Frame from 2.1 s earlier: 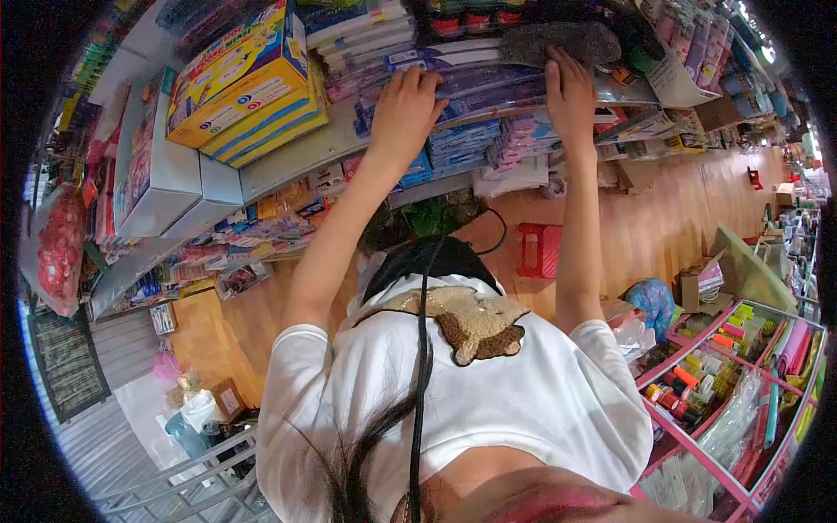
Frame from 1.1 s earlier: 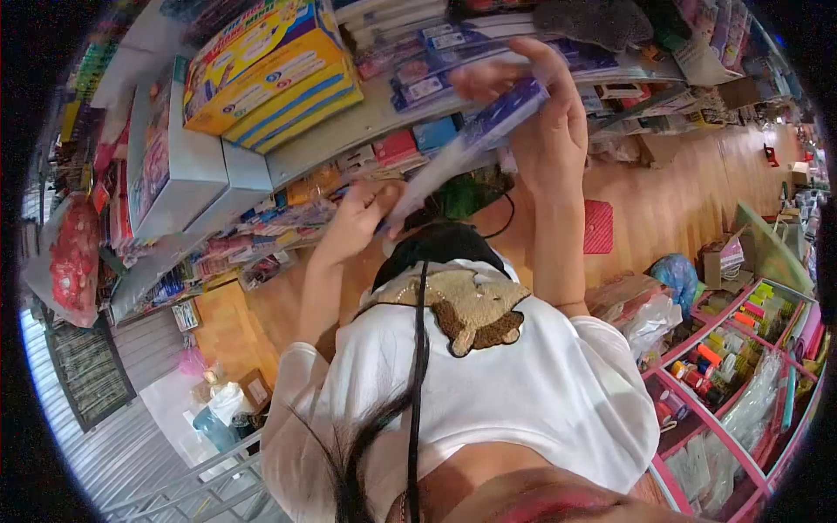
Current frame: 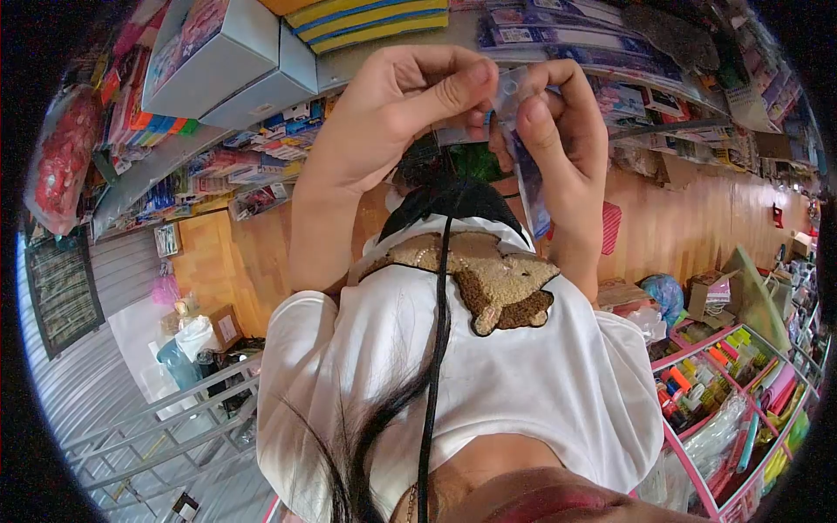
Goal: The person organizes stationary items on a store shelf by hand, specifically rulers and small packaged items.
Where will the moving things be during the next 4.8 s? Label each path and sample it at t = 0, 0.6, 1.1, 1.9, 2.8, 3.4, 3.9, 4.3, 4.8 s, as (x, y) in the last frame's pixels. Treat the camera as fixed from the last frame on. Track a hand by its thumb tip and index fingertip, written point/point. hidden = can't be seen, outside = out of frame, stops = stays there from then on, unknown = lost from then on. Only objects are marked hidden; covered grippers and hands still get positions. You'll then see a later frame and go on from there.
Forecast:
purple ruler in clear sleeve: (524, 157) (515, 149) (507, 140) (485, 101) (499, 106) (490, 127) (489, 122) (485, 136) (472, 160)
left hand: (487, 76)/(502, 88) (494, 74)/(503, 85) (484, 81)/(494, 86) (467, 75)/(488, 83) (481, 94)/(481, 77) (472, 111)/(472, 102) (472, 113)/(483, 102) (473, 121)/(486, 117) (461, 134)/(477, 151)
right hand: (524, 102)/(522, 91) (502, 94)/(511, 93) (491, 92)/(500, 94) (478, 100)/(502, 79) (497, 100)/(508, 95) (483, 129)/(500, 113) (504, 112)/(507, 105) (493, 125)/(504, 116) (473, 146)/(490, 138)

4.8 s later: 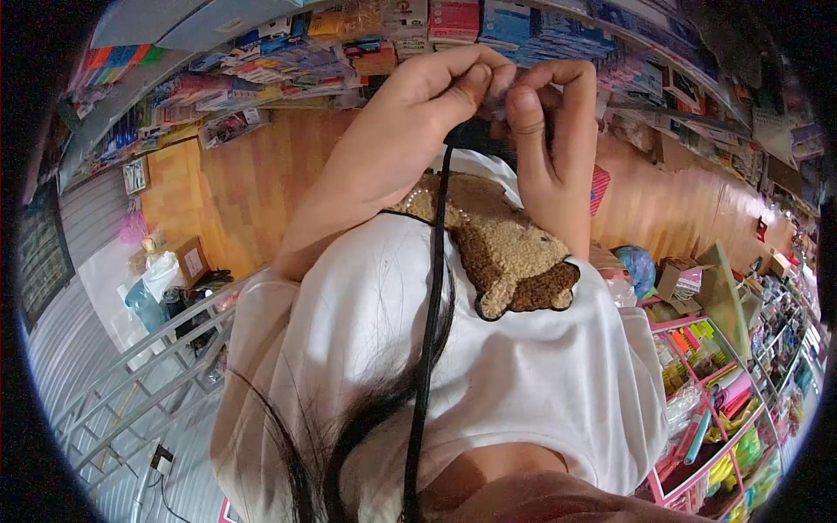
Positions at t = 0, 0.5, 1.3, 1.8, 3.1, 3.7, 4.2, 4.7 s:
purple ruler in clear sleeve: (504, 105) (510, 87) (523, 97) (523, 104) (527, 111) (508, 109) stops
left hand: (499, 69)/(514, 95) (491, 60)/(491, 46) (506, 64)/(500, 39) (497, 69)/(506, 58) (502, 67)/(521, 41) (479, 67)/(486, 75) (489, 74)/(504, 78) (493, 76)/(494, 56)
right hand: (508, 87)/(528, 82) (531, 74)/(534, 74) (537, 69)/(538, 72) (544, 70)/(540, 76) (542, 77)/(537, 72) (497, 84)/(494, 83) (498, 88)/(496, 93) (511, 78)/(508, 87)

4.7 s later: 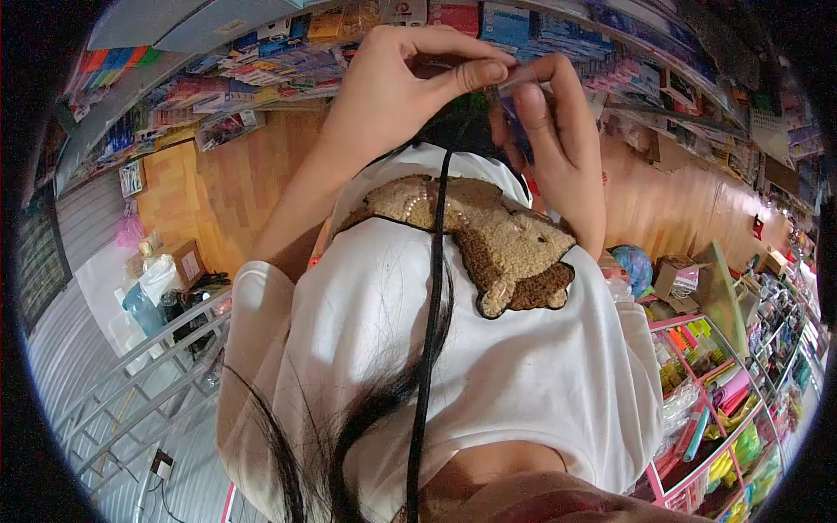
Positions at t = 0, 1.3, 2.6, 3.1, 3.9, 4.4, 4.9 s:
purple ruler in clear sleeve: (511, 115) (307, 44) hidden hidden hidden hidden hidden
blue-purple ruler with white back in clear sleeve: hidden hidden hidden hidden hidden (719, 14) (671, 6)
right hand: (518, 84)/(514, 92) outside/(218, 8) unknown

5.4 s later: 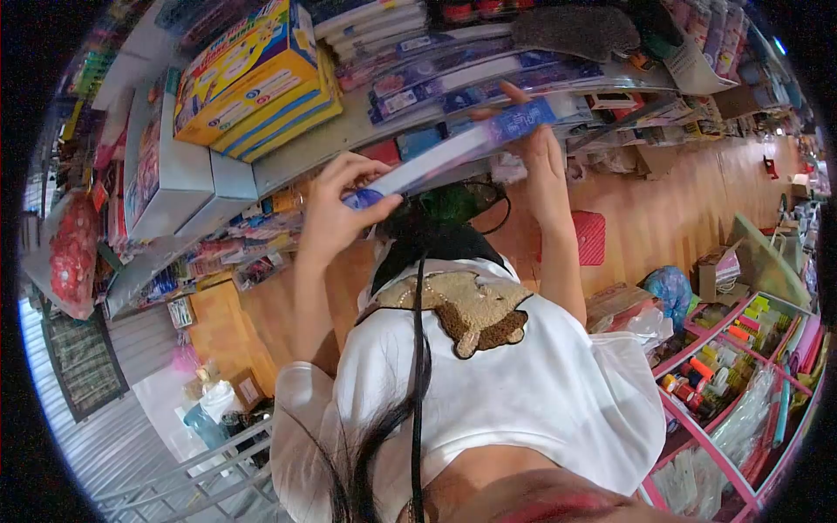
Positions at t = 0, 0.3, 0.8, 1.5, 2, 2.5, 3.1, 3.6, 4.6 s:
blue-purple ruler with white back in clear sleeve: (449, 154) (461, 156) (408, 201) (403, 229) (423, 234) (420, 227) (432, 237) (443, 241) (428, 242)
left hand: (398, 202)/(384, 175) (385, 190)/(377, 171) (339, 200)/(373, 193) (358, 232)/(385, 198) (401, 226)/(406, 199) (398, 237)/(401, 218) (398, 238)/(396, 221) (398, 237)/(390, 222) (404, 246)/(429, 241)
right hand: (541, 117)/(503, 98) (486, 147)/(437, 140) (400, 218)/(406, 176) (399, 244)/(402, 212) (423, 232)/(417, 231) (425, 232)/(419, 227) (429, 241)/(427, 230) (421, 239)/(424, 228) (431, 233)/(441, 217)

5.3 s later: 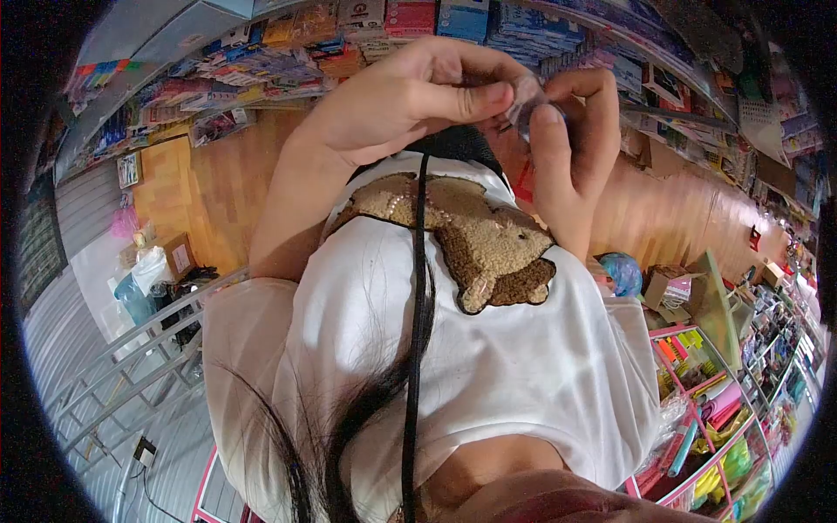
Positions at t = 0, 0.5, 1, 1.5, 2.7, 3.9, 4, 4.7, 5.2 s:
blue-purple ruler with white back in clear sleeve: (527, 111) (523, 111) (516, 105) (517, 117) (478, 101) (375, 36) (277, 28) hidden hidden
left hand: (522, 102)/(526, 112) (511, 107)/(528, 98) (504, 96)/(520, 83) (503, 101)/(506, 87) (421, 43)/(421, 40) (251, 14)/(234, 14) (231, 22)/(208, 20) unknown
right hand: (535, 108)/(547, 94) (526, 102)/(546, 94) (524, 94)/(538, 95) (523, 101)/(522, 102) (494, 83)/(483, 87) (319, 30)/(332, 9) (263, 41)/(283, 6) unknown

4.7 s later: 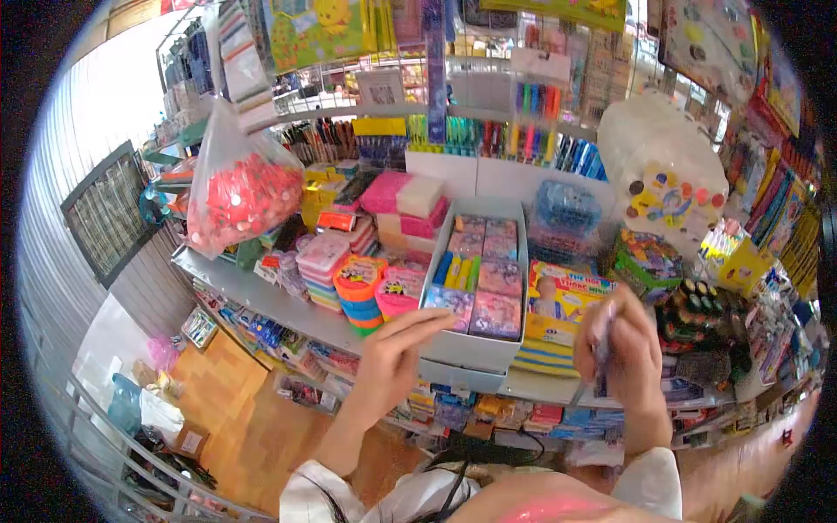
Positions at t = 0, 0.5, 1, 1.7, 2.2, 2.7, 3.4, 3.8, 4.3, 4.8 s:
blue-purple ruler with white back in clear sleeve: (599, 346) (420, 96) (403, 63) (407, 71) (431, 65) hidden hidden hidden hidden hidden
purple ruler in clear sleeve: hidden hidden hidden hidden hidden hidden (662, 377) (661, 383) (657, 436) (661, 432)
left hand: (427, 338)/(449, 316) (418, 95)/(439, 108) (405, 53)/(419, 68) (406, 61)/(419, 75) (428, 61)/(443, 94) (417, 174)/(399, 165) (652, 388)/(646, 370) (649, 392)/(640, 375) (617, 453)/(616, 439) (665, 423)/(660, 418)
right hand: (620, 321)/(594, 332) outside outside outside (443, 40)/(448, 44) (629, 346)/(627, 341) (664, 457)/(656, 455) (667, 440)/(662, 436) (691, 428)/(683, 412) (657, 432)/(654, 426)

